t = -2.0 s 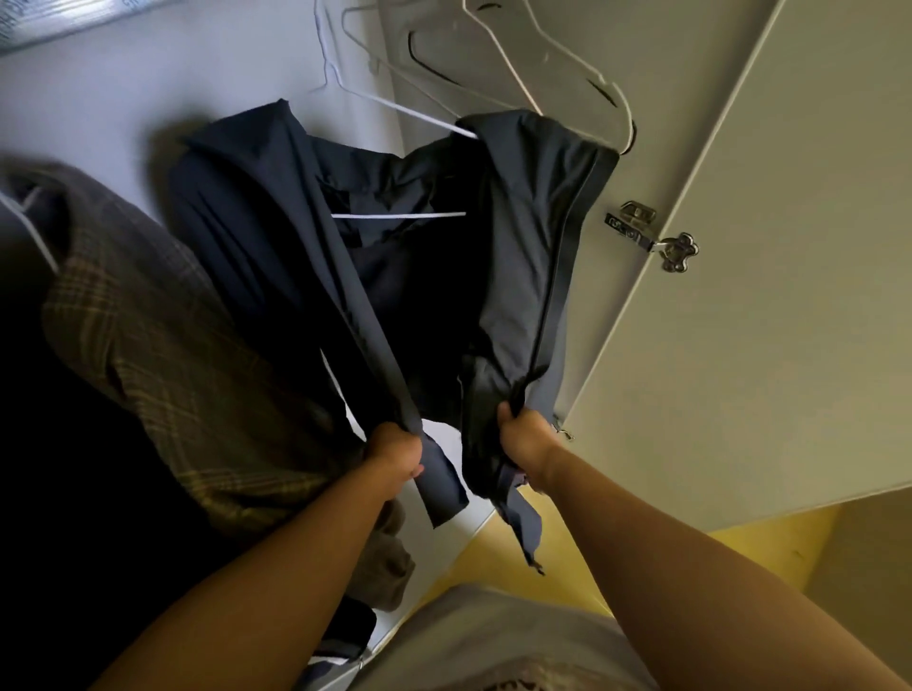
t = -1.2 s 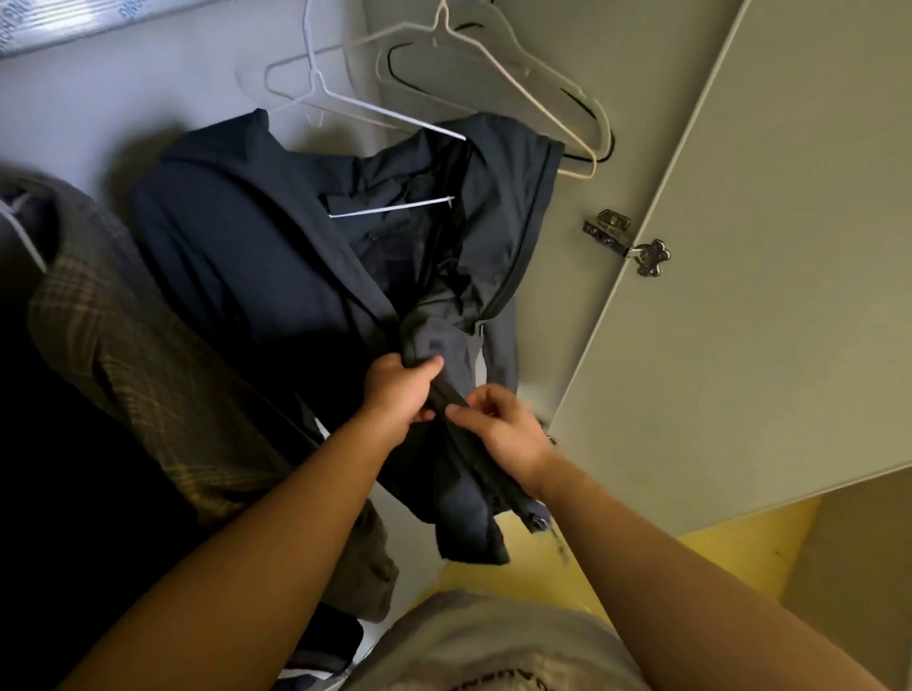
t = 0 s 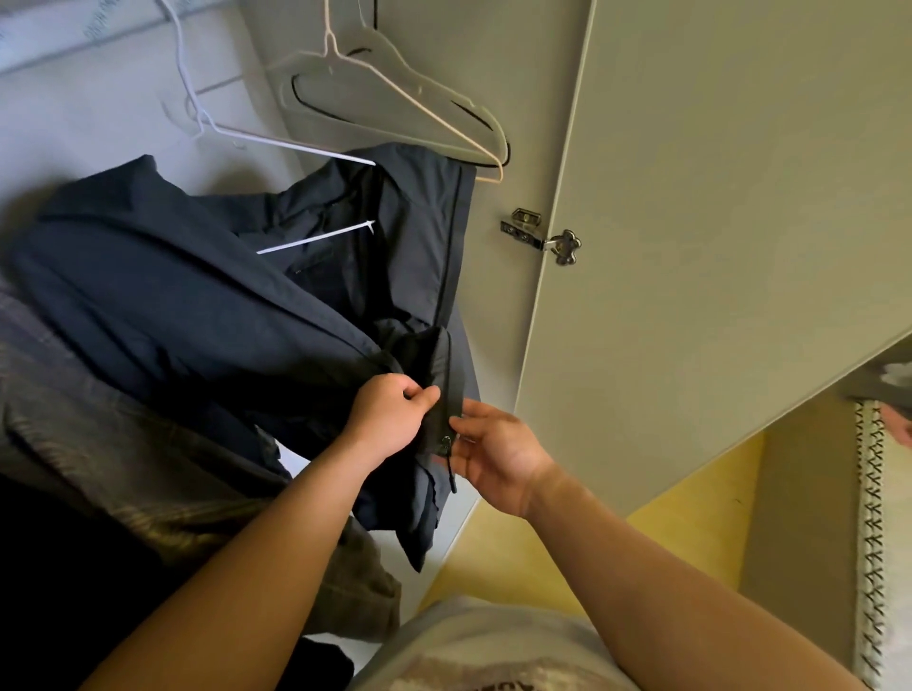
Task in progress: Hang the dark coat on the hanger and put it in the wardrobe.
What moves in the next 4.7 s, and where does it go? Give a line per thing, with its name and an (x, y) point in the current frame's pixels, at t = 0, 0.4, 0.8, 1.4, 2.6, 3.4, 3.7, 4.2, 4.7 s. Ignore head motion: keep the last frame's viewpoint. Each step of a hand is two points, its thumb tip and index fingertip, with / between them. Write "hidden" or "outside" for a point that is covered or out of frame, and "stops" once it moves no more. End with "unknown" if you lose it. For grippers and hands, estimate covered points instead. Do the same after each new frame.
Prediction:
dark zip-up coat: (292, 321) (287, 321) (285, 323) (286, 322) (270, 328) (270, 322) (276, 322) (282, 318) (284, 319)
left hand: (435, 386)/(425, 409) (417, 369)/(405, 404) (413, 372)/(409, 401) (410, 378)/(417, 382) (462, 444)/(446, 418) (401, 360)/(416, 361) (400, 356)/(433, 362) (454, 391)/(437, 356) (436, 367)/(442, 358)
right hand: (447, 424)/(426, 406) (461, 442)/(452, 429) (445, 445)/(440, 437) (448, 422)/(450, 451) (439, 411)/(429, 404) (456, 410)/(476, 417) (468, 393)/(487, 403) (470, 390)/(487, 398) (476, 391)/(485, 401)

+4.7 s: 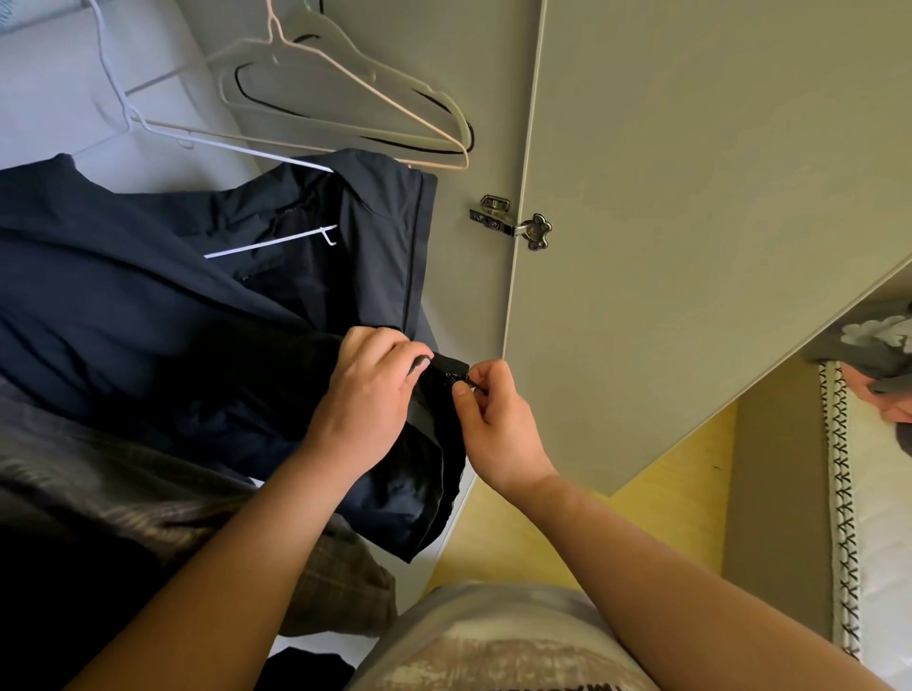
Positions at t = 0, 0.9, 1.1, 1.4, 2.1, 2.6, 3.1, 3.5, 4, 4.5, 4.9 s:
left hand: (415, 362)/(421, 353) (400, 372)/(416, 361) (412, 361)/(419, 354) (417, 361)/(426, 357) (412, 379)/(420, 376) (410, 388)/(416, 378) (406, 386)/(414, 381) (414, 391)/(421, 387) (404, 388)/(412, 379) (371, 404)/(377, 404) (371, 403)/(381, 410)
right hand: (458, 383)/(468, 393) (449, 384)/(464, 399) (450, 382)/(463, 395) (450, 377)/(464, 391) (428, 390)/(446, 393) (421, 391)/(439, 399) (421, 395)/(442, 405) (419, 397)/(443, 405) (421, 396)/(448, 401) (419, 427)/(442, 424) (416, 434)/(435, 435)

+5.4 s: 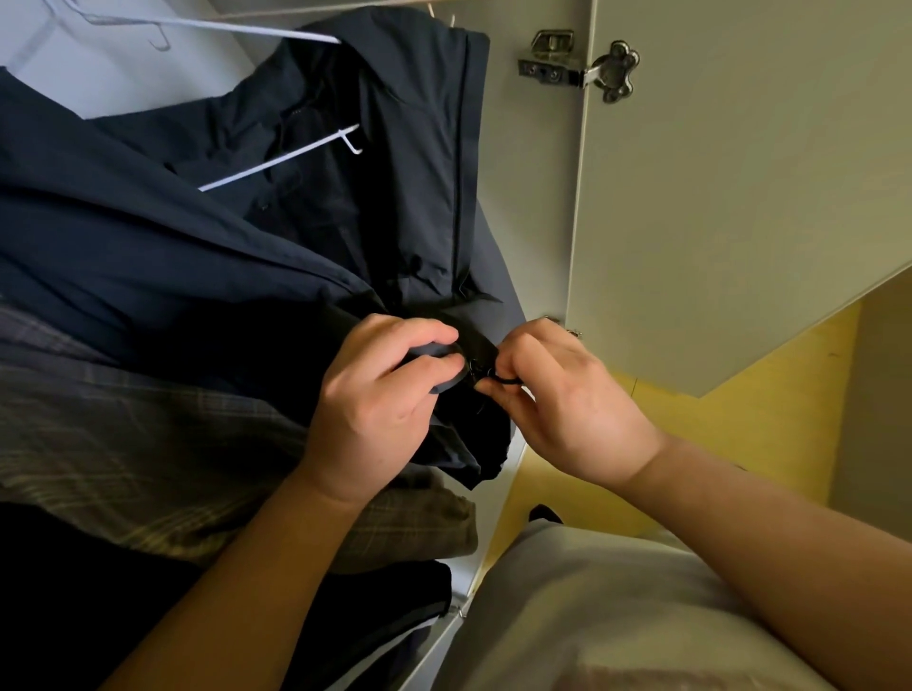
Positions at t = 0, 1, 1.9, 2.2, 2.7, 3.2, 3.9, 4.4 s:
dark zip-up coat: (278, 256) (276, 254) (276, 257) (282, 256) (275, 265) (275, 272) (300, 281) (290, 277)
left hand: (429, 342)/(443, 352) (450, 388)/(453, 391) (439, 396)/(461, 406) (425, 416)/(433, 430) (406, 431)/(405, 440) (401, 443)/(410, 447) (449, 465)/(427, 464) (453, 452)/(440, 477)
right hand: (489, 368)/(512, 373) (477, 401)/(492, 395) (451, 403)/(467, 397) (444, 410)/(467, 431) (415, 406)/(424, 406) (415, 437)/(447, 454) (427, 429)/(449, 434) (465, 383)/(456, 387)

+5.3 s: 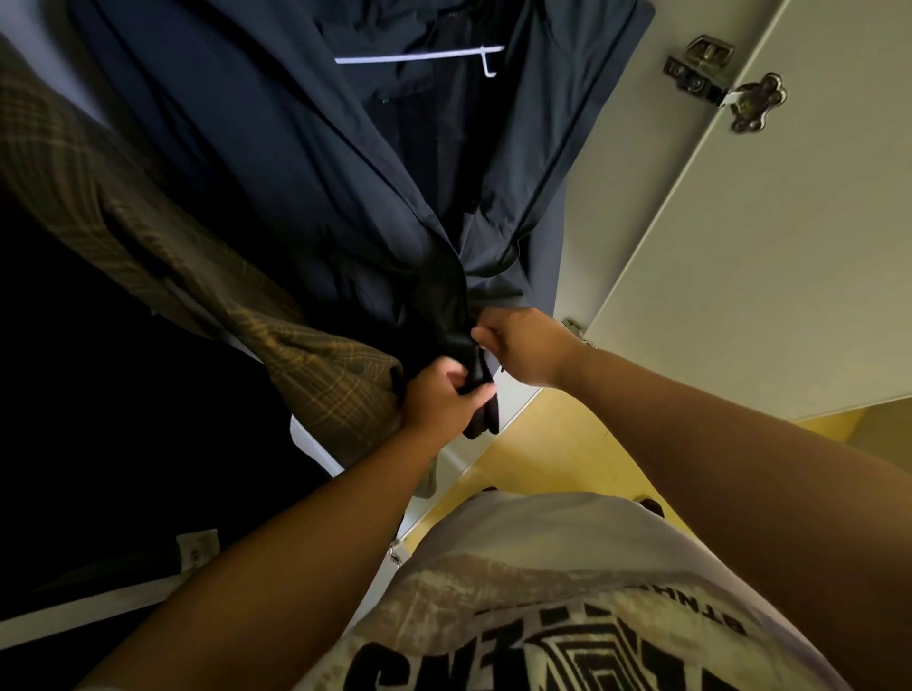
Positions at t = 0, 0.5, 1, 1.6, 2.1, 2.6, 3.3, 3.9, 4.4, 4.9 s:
dark zip-up coat: (385, 185) (381, 182) (381, 188) (371, 189) (364, 181) (375, 182) (382, 181) (378, 195) (389, 186) (379, 181)
left hand: (491, 389)/(469, 383) (482, 370)/(473, 363) (484, 378)/(481, 381) (484, 343)/(473, 336) (489, 343)/(502, 297) (526, 348)/(533, 359) (480, 396)/(473, 390) (475, 385)/(463, 383) (491, 382)/(472, 377) (485, 356)/(469, 365)
right hand: (476, 329)/(486, 345) (469, 357)/(477, 343) (499, 359)/(492, 352) (499, 381)/(499, 363) (517, 379)/(520, 369) (529, 393)/(524, 388) (540, 391)/(522, 396) (507, 376)/(507, 398) (506, 344)/(495, 357) (496, 341)/(483, 354)

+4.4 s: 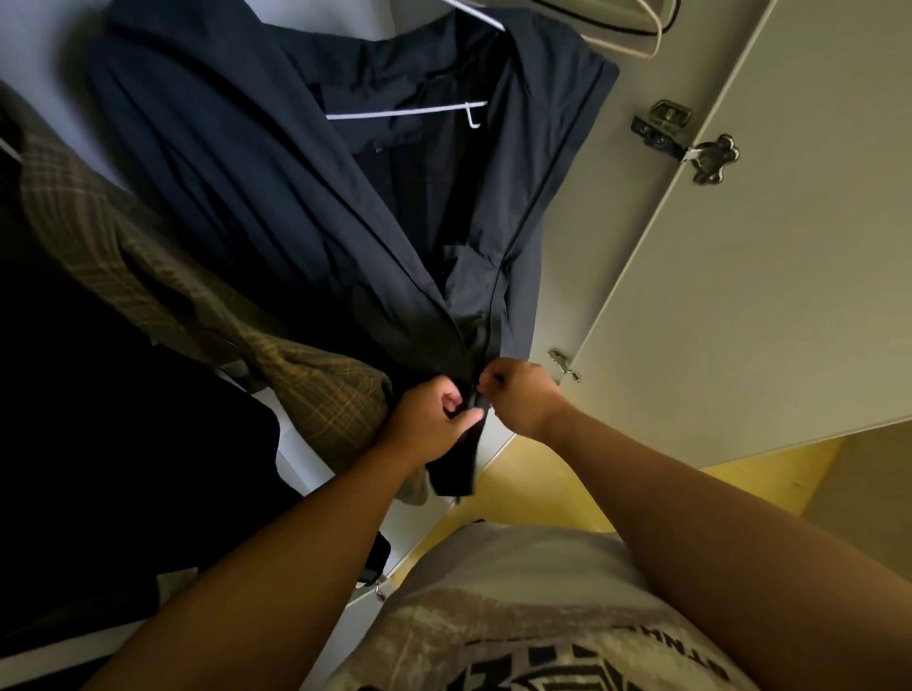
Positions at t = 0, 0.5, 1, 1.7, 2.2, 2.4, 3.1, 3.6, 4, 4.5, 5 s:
dark zip-up coat: (378, 228) (368, 223) (379, 227) (389, 226) (399, 220) (397, 219) (399, 222) (400, 221) (397, 214) (392, 221) (373, 189)
left hand: (476, 415)/(457, 409) (470, 389)/(455, 397) (467, 374)/(440, 384) (443, 354)/(427, 369) (454, 304)/(434, 307) (446, 295)/(429, 309) (440, 258)/(420, 264) (416, 228)/(398, 252) (417, 237)/(400, 257) (215, 21)/(235, 66) outside
right hand: (489, 377)/(479, 390) (480, 375)/(467, 388) (486, 343)/(476, 356) (489, 282)/(481, 301) (466, 262)/(460, 282) (471, 248)/(462, 269) (454, 176)/(451, 204) (448, 120)/(445, 159) (419, 111)/(429, 155) (425, 146)/(428, 161) outside/(515, 42)

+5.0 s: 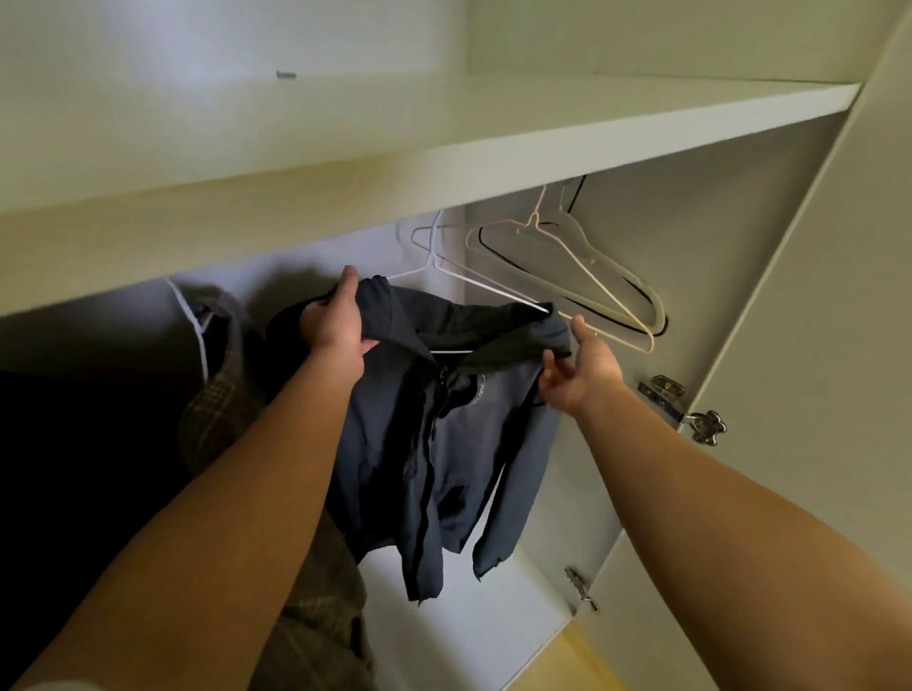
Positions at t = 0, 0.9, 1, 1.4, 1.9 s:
dark zip-up coat: (435, 413) (459, 427) (457, 433) (426, 423) (414, 415)
left hand: (354, 266)/(355, 290) (414, 259)/(405, 278) (417, 257)/(408, 275) (376, 349)/(373, 353) (400, 423)/(393, 410)
right hand: (568, 311)/(550, 334) (467, 242)/(457, 256) (475, 249)/(457, 263) (499, 354)/(497, 337) (422, 415)/(439, 401)

